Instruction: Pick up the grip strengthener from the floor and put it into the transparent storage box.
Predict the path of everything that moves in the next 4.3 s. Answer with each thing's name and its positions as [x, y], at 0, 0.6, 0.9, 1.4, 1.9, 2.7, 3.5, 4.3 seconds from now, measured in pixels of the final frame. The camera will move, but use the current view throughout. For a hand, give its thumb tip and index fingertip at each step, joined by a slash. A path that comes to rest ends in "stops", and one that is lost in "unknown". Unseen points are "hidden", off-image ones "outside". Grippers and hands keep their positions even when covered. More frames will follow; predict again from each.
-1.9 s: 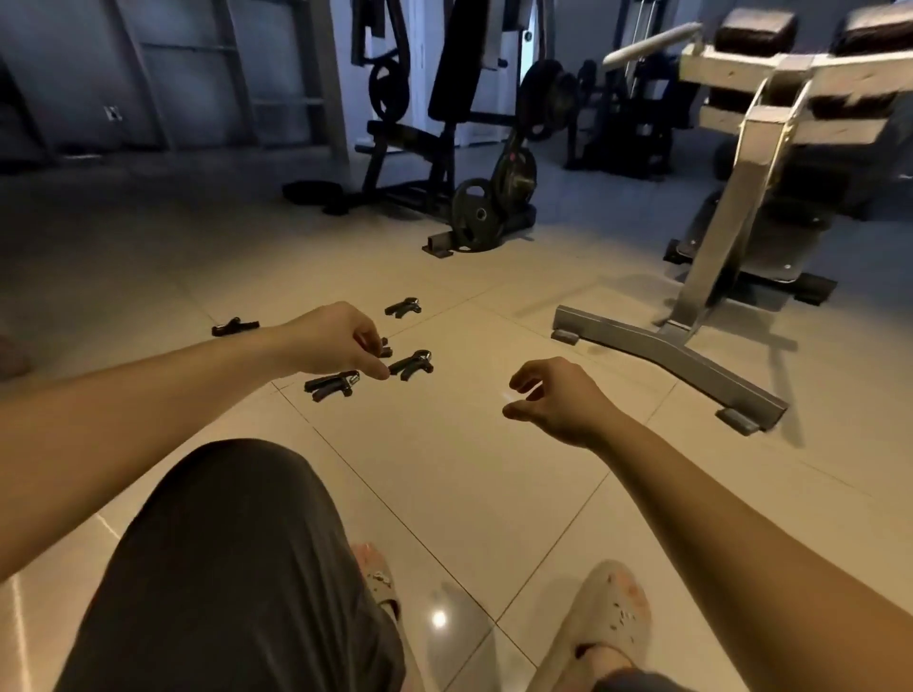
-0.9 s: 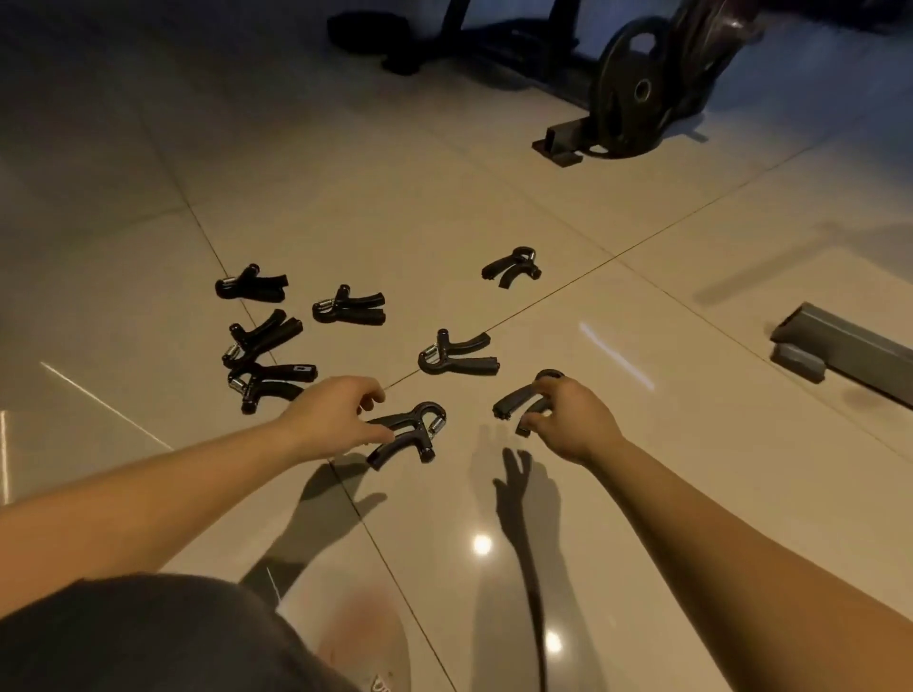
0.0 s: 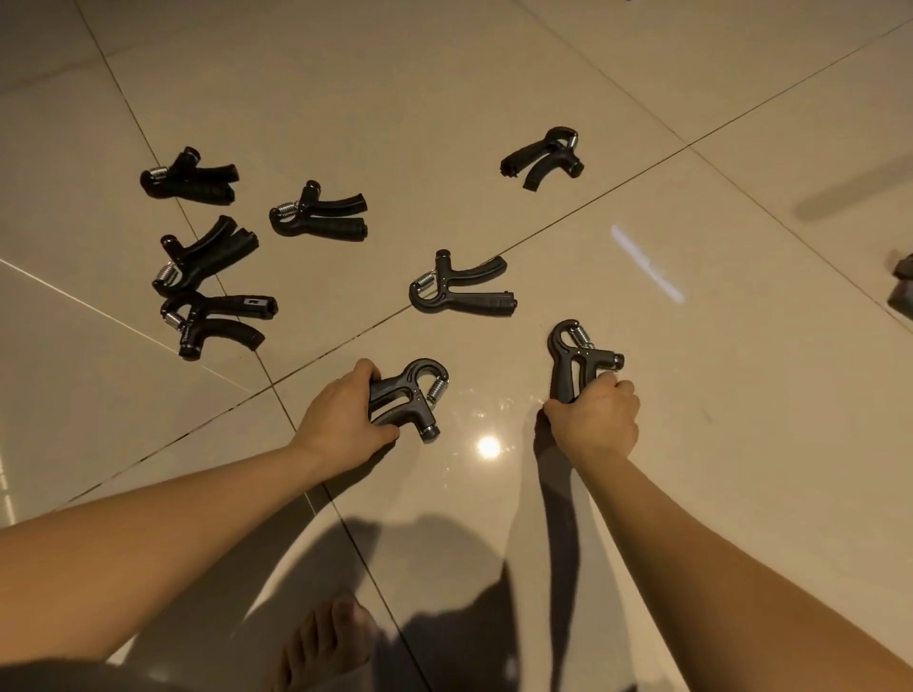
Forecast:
black grip strengthener: [404, 398] [387, 460] outside hidden hidden hidden hidden hidden
black grip strengthener: [581, 365] [570, 435] [629, 556] hidden hidden hidden hidden hidden
left hand: [399, 431]/[381, 390] [394, 499]/[365, 435] outside/[311, 609] unknown
right hand: [548, 406]/[594, 389] [568, 499]/[596, 475] [639, 654]/[679, 595] unknown

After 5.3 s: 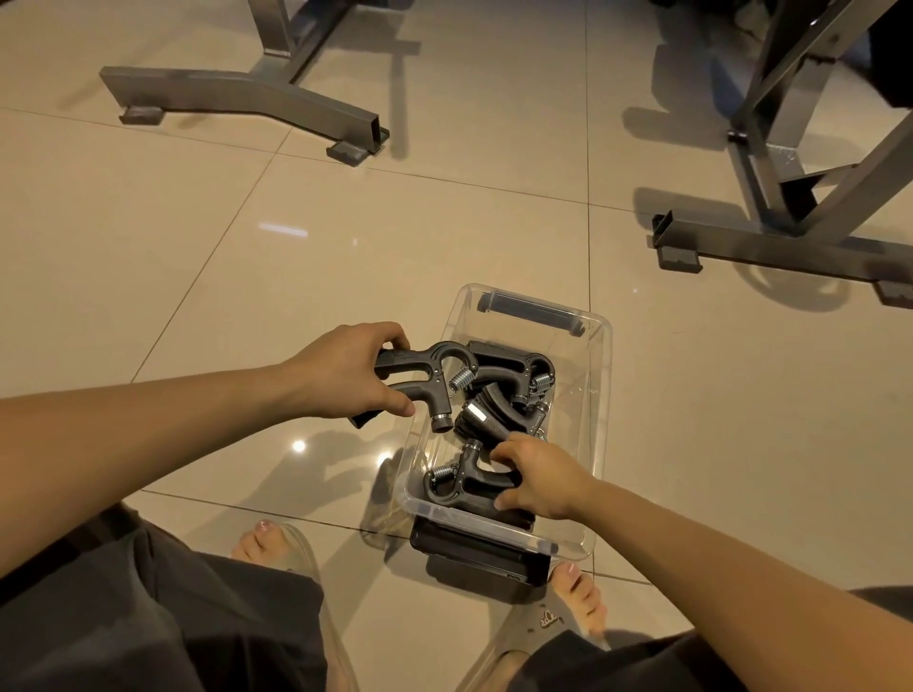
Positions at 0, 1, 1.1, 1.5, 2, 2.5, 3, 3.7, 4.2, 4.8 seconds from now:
black grip strengthener: [422, 381] [473, 359] [475, 357] [473, 359] [493, 362] [498, 412] [501, 410] [495, 409] [433, 466] hidden
left hand: [417, 408]/[407, 360] [408, 350]/[421, 360] [412, 354]/[424, 355] [427, 379]/[437, 348] [445, 382]/[462, 353] [428, 452]/[440, 352] [429, 453]/[443, 353] [419, 453]/[433, 354] [176, 393]/[174, 311] outside
right hand: [492, 499]/[491, 454] [530, 340]/[521, 337] [529, 343]/[525, 342] [517, 380]/[511, 344] [508, 404]/[506, 346] [511, 444]/[520, 403] [517, 442]/[532, 414] [510, 435]/[528, 405] [251, 327]/[293, 282] outside

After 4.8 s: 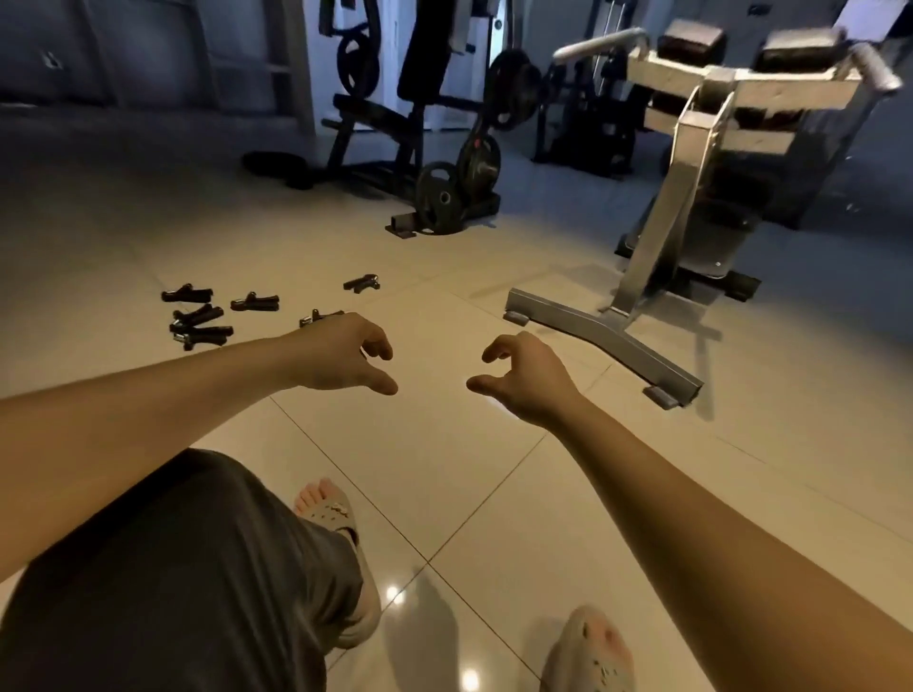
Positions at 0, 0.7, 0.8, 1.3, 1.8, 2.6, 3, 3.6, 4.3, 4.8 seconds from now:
black grip strengthener: [320, 317] [320, 317] [320, 317] [320, 317] [329, 312] [328, 311] [321, 294] [324, 218] [362, 233] [460, 280]
black grip strengthener: [362, 282] [362, 282] [362, 282] [362, 282] [362, 275] [374, 287] [365, 293] [368, 202] [416, 207] [530, 259]
left hand: [399, 386]/[392, 357] [232, 248]/[228, 234] [235, 244]/[232, 232] [313, 275]/[310, 269] [333, 314]/[331, 309] [333, 321]/[319, 315] [331, 297]/[313, 299] [338, 227]/[323, 218] [379, 252]/[373, 216] [472, 310]/[475, 254]
right hand: [464, 378]/[483, 358] [314, 268]/[331, 261] [317, 264]/[330, 257] [340, 265]/[351, 262] [350, 286]/[356, 277] [365, 301]/[383, 292] [358, 300]/[372, 304] [371, 220]/[378, 210] [419, 238]/[430, 219] [537, 304]/[550, 269]

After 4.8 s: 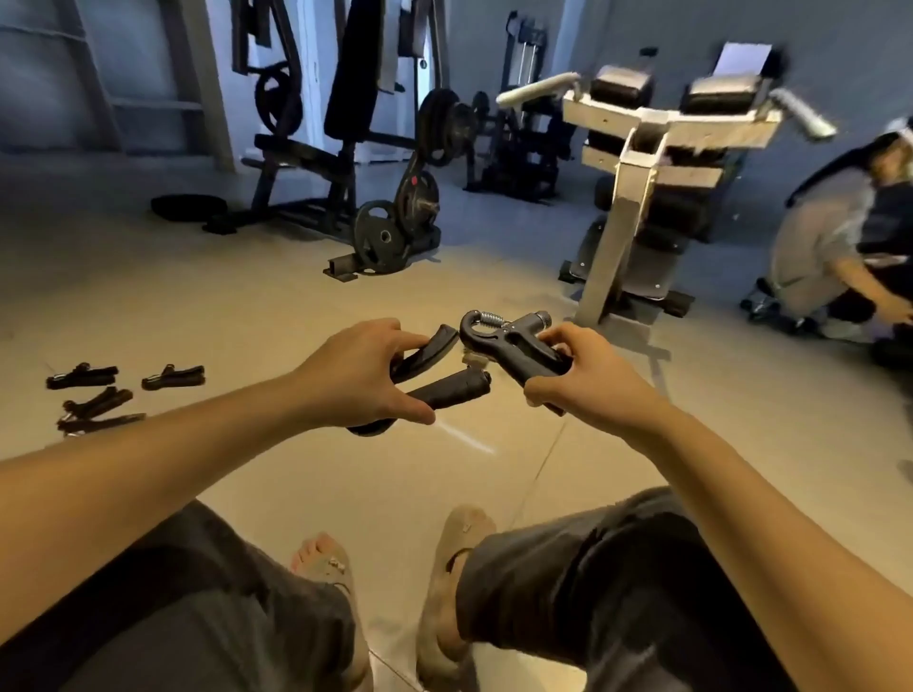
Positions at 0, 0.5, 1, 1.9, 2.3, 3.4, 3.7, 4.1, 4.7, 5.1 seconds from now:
black grip strengthener: [427, 380] [791, 539] outside outside outside outside outside outside outside outside
black grip strengthener: [511, 348] outside outside outside outside outside outside stops
left hand: [443, 410]/[436, 334] [831, 602]/[826, 491] outside outside outside outside outside outside outside outside
right hand: [521, 396]/[528, 349] outside outside outside outside outside outside outside outside outside

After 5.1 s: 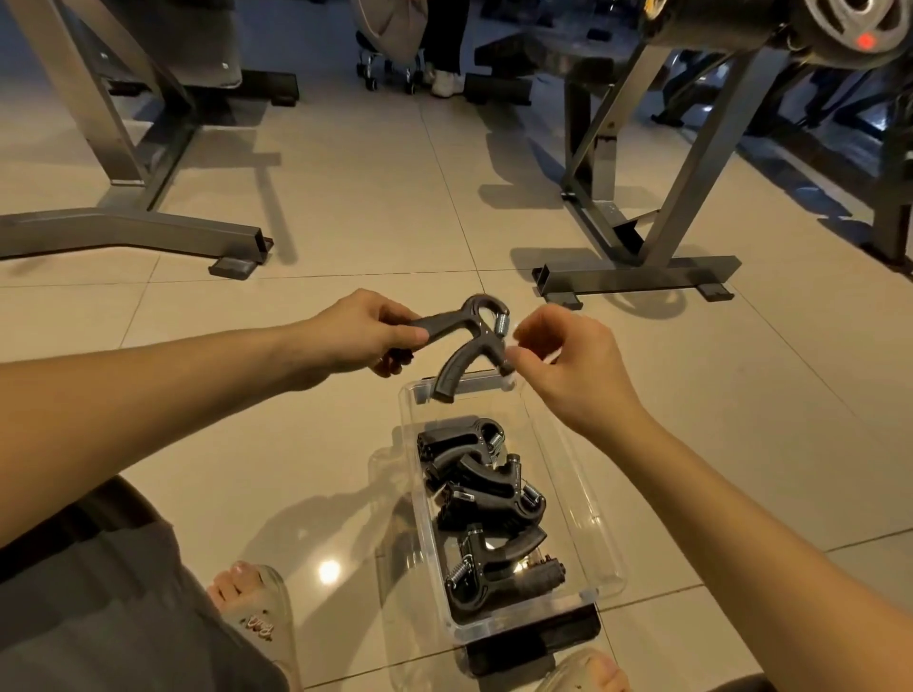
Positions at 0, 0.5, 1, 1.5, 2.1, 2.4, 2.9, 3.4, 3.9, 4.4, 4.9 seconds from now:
black grip strengthener: [462, 341] [482, 388] [469, 431] [457, 440] [458, 443] [460, 442] [460, 442] [460, 442] hidden hidden hidden
left hand: [421, 332]/[430, 337] [460, 348]/[473, 363] [426, 472]/[410, 402] [434, 495]/[418, 406] [435, 495]/[418, 408] [435, 501]/[415, 420] [370, 443]/[363, 392] outside unknown
right hand: [507, 351]/[514, 338] [489, 408]/[489, 358] [487, 441]/[489, 414] [473, 444]/[468, 413] [477, 442]/[472, 408] [503, 408]/[495, 386] [464, 378]/[461, 355] outside outside unknown

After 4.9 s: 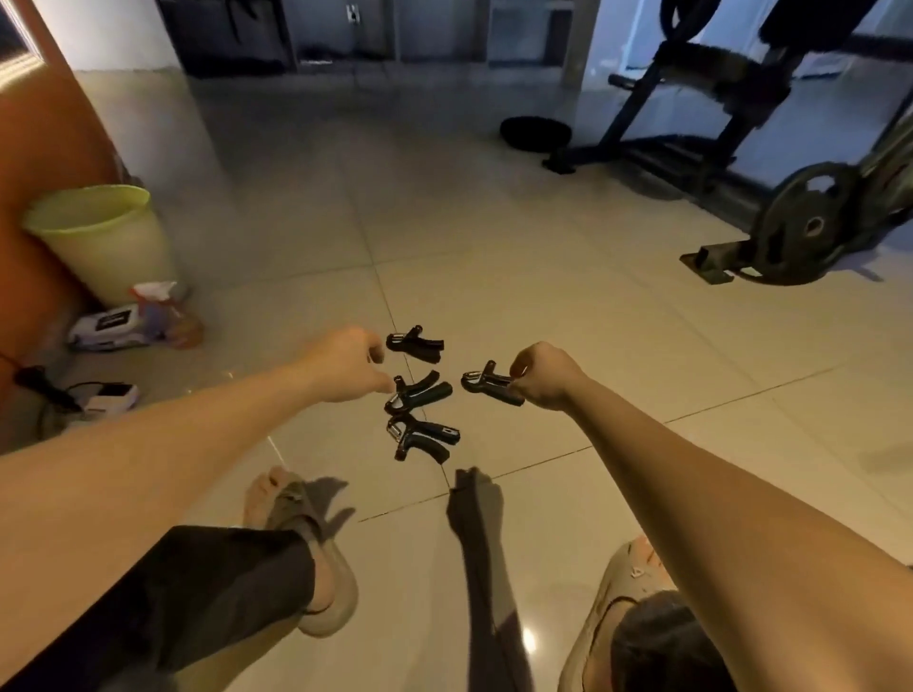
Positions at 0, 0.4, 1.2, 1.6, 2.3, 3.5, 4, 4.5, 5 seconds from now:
black grip strengthener: [421, 437] [421, 437] [421, 424] [415, 431] [438, 370] hidden hidden hidden hidden
black grip strengthener: [492, 384] [492, 384] [488, 381] [489, 397] [507, 355] hidden hidden hidden hidden
left hand: [396, 384]/[384, 360] [420, 395]/[386, 395] [448, 430]/[393, 421] [442, 452]/[399, 432] [454, 379]/[435, 372] outside unknown
right hand: [510, 386]/[513, 379] [498, 385]/[503, 376] [494, 400]/[506, 380] [491, 417]/[506, 399] [501, 375]/[513, 356] unknown

